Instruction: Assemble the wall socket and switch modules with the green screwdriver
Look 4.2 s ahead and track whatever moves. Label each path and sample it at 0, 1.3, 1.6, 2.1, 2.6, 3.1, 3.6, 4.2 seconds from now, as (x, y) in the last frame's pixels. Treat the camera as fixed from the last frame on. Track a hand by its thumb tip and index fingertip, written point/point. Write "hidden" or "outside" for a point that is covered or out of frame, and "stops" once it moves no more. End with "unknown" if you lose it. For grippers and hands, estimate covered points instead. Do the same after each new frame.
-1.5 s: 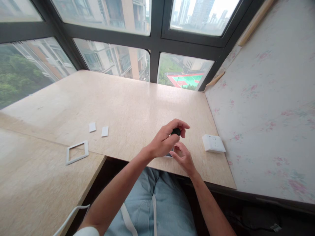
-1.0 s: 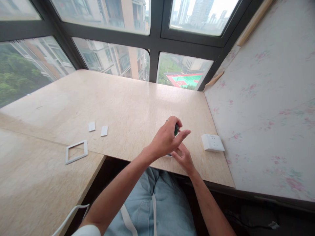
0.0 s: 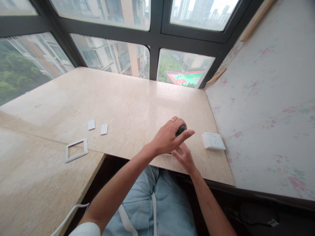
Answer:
left hand: (191, 131)/(184, 133) (191, 133)/(191, 130) (185, 127)/(185, 134) (192, 135)/(186, 127) (186, 127)/(184, 127) (186, 127)/(189, 127) (191, 133)/(178, 124) (187, 132)/(191, 131)
right hand: (171, 149)/(171, 141) (171, 149)/(171, 143) (171, 149)/(171, 142) (168, 153)/(171, 142) stops

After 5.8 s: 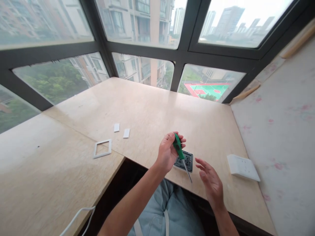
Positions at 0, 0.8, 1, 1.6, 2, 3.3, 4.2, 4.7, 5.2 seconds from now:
green screwdriver: (182, 156) (205, 148) (213, 153) (211, 157) stops
white rocker button: (127, 133) (127, 133) (127, 133) (127, 133) (128, 132) (176, 152) (177, 154) (174, 154) (174, 154)
left hand: (175, 132)/(177, 134) (157, 141)/(156, 138) (141, 136)/(141, 134) (131, 135)/(127, 130) (129, 135)/(126, 131) (179, 156)/(177, 152) (179, 159)/(178, 156) (176, 159)/(175, 155) (176, 159)/(175, 155)
right hand: (200, 170)/(198, 160) (201, 150)/(202, 149) (209, 153)/(210, 154) (209, 158)/(211, 159) (209, 160)/(213, 158) (184, 169)/(196, 147) (184, 172)/(197, 149) (182, 172)/(193, 149) (181, 172)/(190, 149)

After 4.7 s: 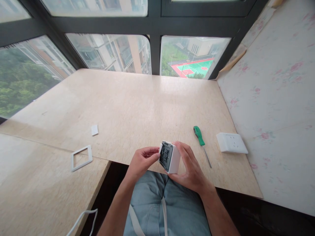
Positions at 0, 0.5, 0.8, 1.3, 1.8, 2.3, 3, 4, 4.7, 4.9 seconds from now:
switch module in white box: (169, 157) (168, 157) (168, 157) (169, 158) (169, 158) (170, 164) (174, 170) (172, 164) (171, 160) (169, 156)
white rocker button: (160, 149) (160, 148) (160, 149) (161, 150) (162, 152) (160, 159) (163, 166) (164, 164) (164, 159) (163, 155)
left hand: (162, 154)/(162, 149) (162, 154)/(162, 149) (162, 155)/(162, 150) (162, 155)/(162, 149) (163, 156)/(162, 150) (161, 158)/(158, 152) (164, 165)/(164, 151) (167, 162)/(162, 147) (167, 165)/(161, 148) (166, 159)/(159, 146)
right hand: (170, 167)/(177, 142) (170, 166)/(174, 143) (170, 166)/(175, 143) (169, 167)/(175, 143) (169, 167)/(174, 144) (170, 177)/(180, 150) (174, 188)/(187, 157) (176, 179)/(183, 149) (174, 175)/(184, 145) (173, 167)/(180, 142)

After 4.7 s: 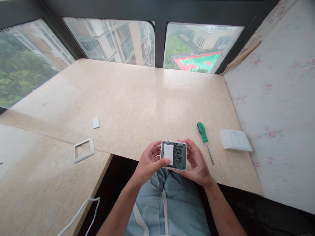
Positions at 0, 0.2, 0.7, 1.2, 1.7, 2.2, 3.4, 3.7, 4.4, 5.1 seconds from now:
switch module in white box: (174, 155) (172, 151) (171, 148) (170, 148) (169, 149) hidden (167, 147) (166, 149) stops
white rocker button: (168, 154) (167, 150) (167, 147) (166, 147) (167, 148) hidden (165, 146) (165, 149) (170, 148) (170, 148)
white rocker button: (96, 123) (96, 123) (96, 123) (96, 123) (96, 123) (97, 125) (152, 121) (181, 141) (177, 146) (174, 147)
left hand: (170, 159)/(163, 143) (169, 154)/(161, 141) (171, 161)/(162, 138) (170, 161)/(164, 134) (170, 159)/(165, 141) unknown
right hand: (177, 170)/(188, 140) (175, 162)/(183, 137) (173, 159)/(179, 135) (174, 159)/(177, 136) (115, 124)/(101, 118) (102, 124)/(86, 126) (153, 128)/(150, 119) (179, 141)/(180, 136) (177, 148)/(177, 142) (175, 150)/(174, 144)

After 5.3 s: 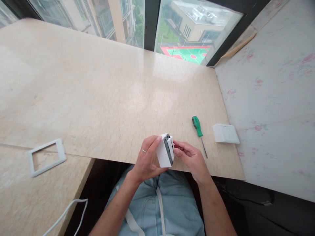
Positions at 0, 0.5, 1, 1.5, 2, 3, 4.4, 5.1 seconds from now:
switch module in white box: (165, 151) (164, 151) (161, 153) (160, 153) (159, 152) (163, 146) (164, 146) (165, 140)
white rocker button: (169, 149) (167, 150) (162, 153) (159, 154) (158, 152) (159, 146) (161, 144) (162, 138)
white rocker button: (172, 146) (170, 147) (167, 150) (165, 152) (164, 151) (168, 146) (169, 148) (170, 141)
left hand: (170, 162)/(161, 138) (165, 162)/(157, 139) (159, 162)/(154, 140) (158, 163)/(154, 142) (158, 162)/(152, 139) (161, 158)/(155, 133) (160, 159)/(158, 137) (150, 154)/(149, 141)
right hand: (174, 149)/(172, 141) (172, 147)/(173, 141) (167, 150)/(163, 140) (164, 151)/(164, 141) (163, 151)/(163, 140) (169, 146)/(170, 136) (166, 154)/(170, 136) (166, 150)/(172, 132)

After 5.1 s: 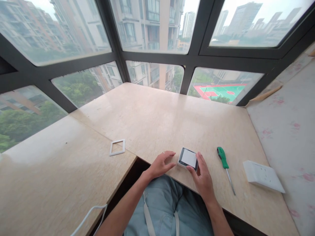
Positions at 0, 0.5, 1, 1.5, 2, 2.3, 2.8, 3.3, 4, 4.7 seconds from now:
white square switch frame: (118, 147) (118, 147) (117, 149) (116, 151) (128, 152) (146, 154) (181, 160) (189, 155) (192, 152) (189, 154)
left hand: (175, 163)/(176, 154) (127, 154)/(125, 139) (119, 156)/(117, 140) (121, 158)/(117, 146) (130, 148)/(132, 148) (150, 145)/(151, 147) (185, 149)/(184, 150) (189, 153)/(186, 139) (189, 164)/(188, 138) (185, 163)/(187, 141)
right hand: (188, 166)/(196, 153) (188, 163)/(197, 151) (190, 164)/(201, 153) (190, 164)/(200, 154) (191, 164)/(200, 154) (192, 164)/(200, 154) (198, 172)/(201, 158) (201, 158)/(200, 156) (200, 163)/(204, 158) (192, 164)/(200, 147)

